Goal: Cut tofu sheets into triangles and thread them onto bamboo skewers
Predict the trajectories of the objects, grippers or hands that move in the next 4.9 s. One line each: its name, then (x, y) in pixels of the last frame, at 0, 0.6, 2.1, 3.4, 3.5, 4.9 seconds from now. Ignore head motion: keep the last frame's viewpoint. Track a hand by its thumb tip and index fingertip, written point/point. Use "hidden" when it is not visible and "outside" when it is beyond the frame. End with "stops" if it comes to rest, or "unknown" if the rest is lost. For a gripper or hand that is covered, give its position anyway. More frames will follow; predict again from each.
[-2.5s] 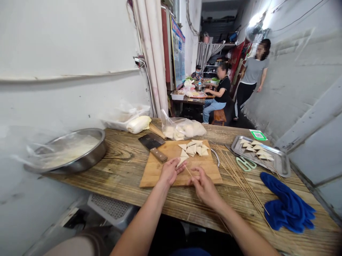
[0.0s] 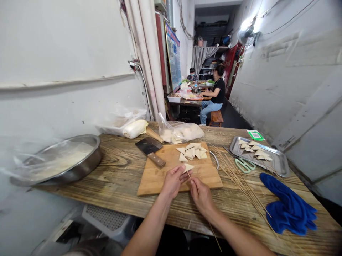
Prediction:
bamboo skewer: (203, 205) (200, 204) (197, 196) (208, 189) (207, 189) (200, 195)
tofu triangle: (188, 168) (190, 170) (178, 166) (200, 170) (198, 170) (191, 180)
left hand: (186, 166)/(187, 166) (188, 169)/(188, 169) (177, 165)/(177, 165) (182, 160)/(182, 156) (184, 160)/(182, 159) (176, 159)/(175, 157)
right hand: (192, 182)/(187, 182) (192, 184)/(187, 186) (190, 189)/(187, 191) (204, 178)/(199, 180) (203, 178)/(198, 180) (196, 187)/(192, 190)

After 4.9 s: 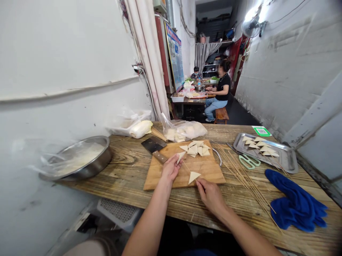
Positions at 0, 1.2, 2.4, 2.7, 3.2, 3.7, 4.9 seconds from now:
bamboo skewer: (203, 191) (202, 191) (198, 191) (198, 191) (199, 191) (199, 190) (212, 179)
tofu triangle: (193, 176) (194, 177) (193, 177) (193, 177) (193, 176) (193, 176) (207, 165)
tofu triangle: (181, 156) (184, 158) (185, 160) (185, 159) (186, 160) (185, 160) (205, 157)
left hand: (179, 156)/(178, 154) (181, 158)/(182, 155) (183, 157)/(183, 157) (183, 158)/(183, 157) (185, 158)/(185, 157) (183, 158)/(184, 158) (191, 154)/(187, 150)
right hand: (198, 183)/(195, 185) (198, 183)/(194, 186) (196, 185)/(193, 184) (196, 185)/(193, 183) (196, 184)/(193, 185) (196, 183)/(194, 185) (210, 171)/(207, 173)

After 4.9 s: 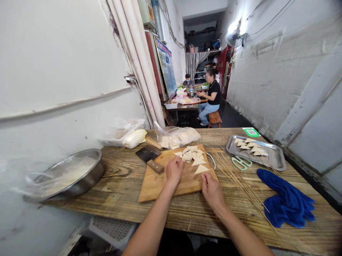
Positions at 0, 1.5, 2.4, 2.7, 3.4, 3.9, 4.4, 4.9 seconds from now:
bamboo skewer: (206, 183) (198, 194) (197, 195) stops
tofu triangle: (201, 169) (189, 181) stops
tofu triangle: (198, 161) (183, 174) stops
tofu triangle: (185, 157) (174, 162) (172, 164) (173, 164) (173, 164) (176, 165) (178, 166) (179, 164)
left hand: (185, 160)/(181, 156) (174, 164)/(174, 162) (171, 161)/(172, 161) (171, 162)/(172, 162) (172, 162)/(174, 162) (175, 163)/(176, 164) (177, 164)/(178, 164) (177, 162)/(178, 161)
right hand: (204, 176)/(201, 178) (194, 188)/(192, 190) (193, 189)/(190, 191) (193, 190)/(190, 191) (193, 190)/(190, 192) (193, 190)/(191, 194) (193, 190)/(190, 194) (193, 190)/(190, 191)

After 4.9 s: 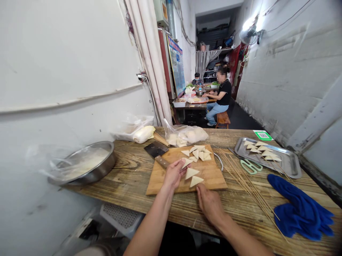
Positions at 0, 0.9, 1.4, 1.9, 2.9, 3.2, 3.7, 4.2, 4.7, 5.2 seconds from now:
bamboo skewer: (201, 193) (203, 191) (215, 185) hidden hidden hidden hidden hidden hidden hidden
tofu triangle: (196, 181) (197, 177) (207, 173) (231, 167) (273, 158) stops
tofu triangle: (191, 173) (193, 169) (203, 164) (227, 160) (268, 154) stops
tofu triangle: (187, 162) (190, 161) (198, 156) hidden hidden hidden hidden hidden hidden hidden
bamboo skewer: hidden hidden hidden hidden (262, 199) (266, 188) (221, 184) (214, 200) (237, 188) (237, 191)
tofu triangle: hidden hidden hidden (195, 159) (194, 159) (193, 164) (190, 168) (185, 169) (186, 170) (189, 161)
left hand: (186, 160)/(186, 160) (186, 160)/(189, 160) (192, 167)/(193, 164) (195, 173)/(193, 167) (197, 162)/(194, 159) (190, 166)/(192, 161) (192, 171)/(193, 167) (191, 170)/(188, 160) (191, 173)/(187, 165) (193, 168)/(193, 159)
right hand: (199, 189)/(197, 190) (201, 186)/(199, 185) (214, 181)/(213, 183) unknown

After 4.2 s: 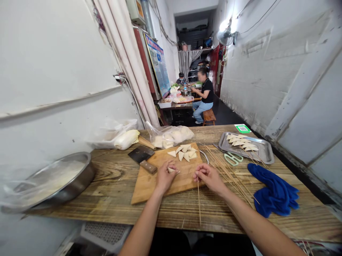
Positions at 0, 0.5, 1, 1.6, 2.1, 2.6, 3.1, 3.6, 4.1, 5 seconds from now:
bamboo skewer: (199, 197) (220, 181) (220, 184) (207, 188) (202, 191) (201, 190) (200, 191) (199, 191) (199, 192) (193, 195)
tofu triangle: (172, 170) (172, 171) (174, 162) (169, 160) (171, 162) (171, 162) (171, 163) (172, 163) (173, 163) (176, 164)
left hand: (178, 170)/(174, 160) (178, 173)/(174, 166) (179, 168)/(179, 159) (169, 160)/(171, 160) (169, 161)/(170, 161) (169, 161)/(171, 160) (170, 161)/(171, 160) (170, 161)/(171, 161) (171, 161)/(173, 161) (174, 162)/(177, 162)
right hand: (195, 172)/(196, 172) (205, 165)/(203, 163) (206, 166)/(201, 162) (196, 178)/(190, 173) (192, 183)/(187, 180) (192, 183)/(187, 180) (192, 184)/(187, 180) (192, 184)/(187, 181) (192, 184)/(187, 181) (188, 185)/(187, 189)

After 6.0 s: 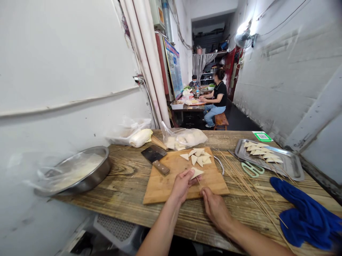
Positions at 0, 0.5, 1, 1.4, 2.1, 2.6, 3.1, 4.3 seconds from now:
bamboo skewer: (208, 203) (211, 200) (210, 201) (212, 199) (218, 191) (218, 190) (219, 189) (213, 199)
tofu triangle: (197, 173) (201, 175) (194, 174) (203, 178) (209, 171) (208, 171) (209, 170) (201, 182)
tofu triangle: (185, 156) (185, 156) (185, 156) (185, 156) (189, 155) (188, 166) (190, 165) (185, 162)
left hand: (195, 170)/(198, 171) (200, 176)/(202, 174) (191, 170)/(193, 169) (201, 174)/(203, 175) (192, 157)/(191, 154) (189, 171)/(196, 159) (192, 170)/(196, 165) (184, 162)/(184, 160)
right hand: (204, 193)/(201, 197) (205, 189)/(201, 190) (204, 192)/(201, 197) (207, 189)/(202, 188) (214, 182)/(210, 185) (214, 182)/(210, 185) (214, 182)/(210, 185) (208, 192)/(207, 198)

